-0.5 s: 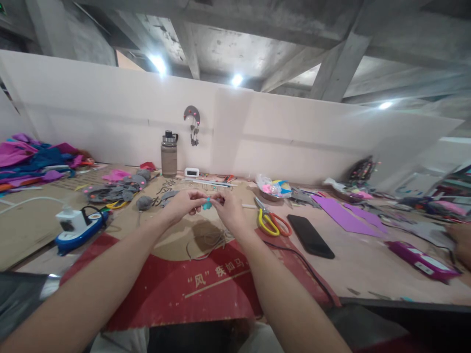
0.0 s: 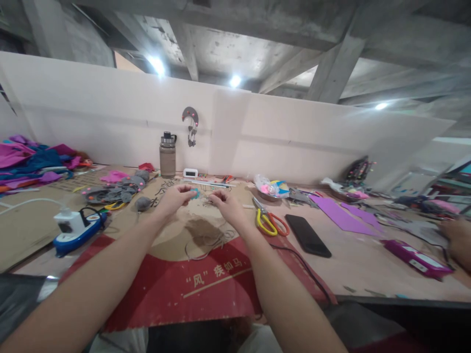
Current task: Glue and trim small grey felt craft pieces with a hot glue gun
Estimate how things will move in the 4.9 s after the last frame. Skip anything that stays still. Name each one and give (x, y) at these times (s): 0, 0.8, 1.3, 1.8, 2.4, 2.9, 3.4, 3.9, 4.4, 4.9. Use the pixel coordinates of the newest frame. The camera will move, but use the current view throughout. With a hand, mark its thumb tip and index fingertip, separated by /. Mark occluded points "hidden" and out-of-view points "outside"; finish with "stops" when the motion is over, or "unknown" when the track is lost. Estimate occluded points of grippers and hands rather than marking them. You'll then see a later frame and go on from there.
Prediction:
small teal craft piece with grey yarn: (196, 193) (192, 191) (196, 199) (190, 195) (194, 197) (196, 196) (193, 194) (192, 193) (189, 189) (186, 188)
blue hot glue gun: hidden hidden (233, 199) (233, 199) (233, 199) (228, 203) (226, 203) (227, 181) (212, 187) (210, 189)
right hand: (211, 197)/(209, 200) (214, 201)/(212, 204) (212, 198)/(208, 199) (181, 222)/(171, 219) (184, 218)/(176, 216) (230, 205)/(236, 203) (226, 208)/(227, 208) (223, 194)/(225, 188) (211, 198)/(210, 193) (210, 201)/(209, 194)

